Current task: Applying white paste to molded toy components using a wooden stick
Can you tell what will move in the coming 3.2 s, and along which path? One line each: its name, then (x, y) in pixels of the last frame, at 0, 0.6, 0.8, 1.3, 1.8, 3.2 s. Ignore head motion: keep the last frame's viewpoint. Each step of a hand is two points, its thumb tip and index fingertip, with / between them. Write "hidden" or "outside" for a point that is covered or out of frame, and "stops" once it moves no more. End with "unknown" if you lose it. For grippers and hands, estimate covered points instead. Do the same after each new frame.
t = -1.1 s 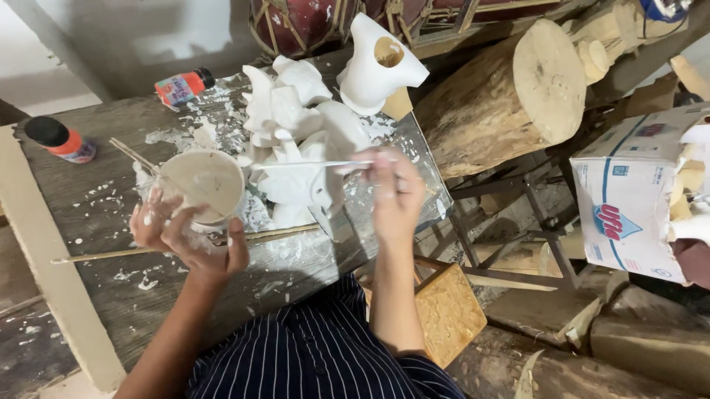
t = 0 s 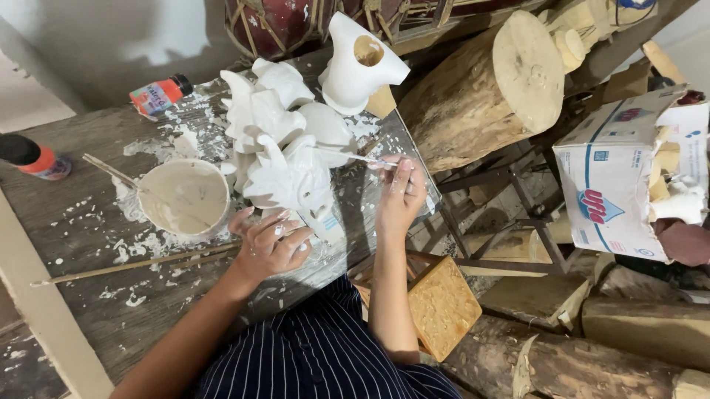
thin stick coated in white paste: (357, 157) (365, 168) (363, 175) (363, 164) (365, 171) (366, 176)
right hand: (408, 161)/(388, 164) (415, 168)/(393, 170) (414, 171)/(394, 174) (414, 167)/(393, 169) (418, 170)/(394, 173) (418, 173)/(399, 176)

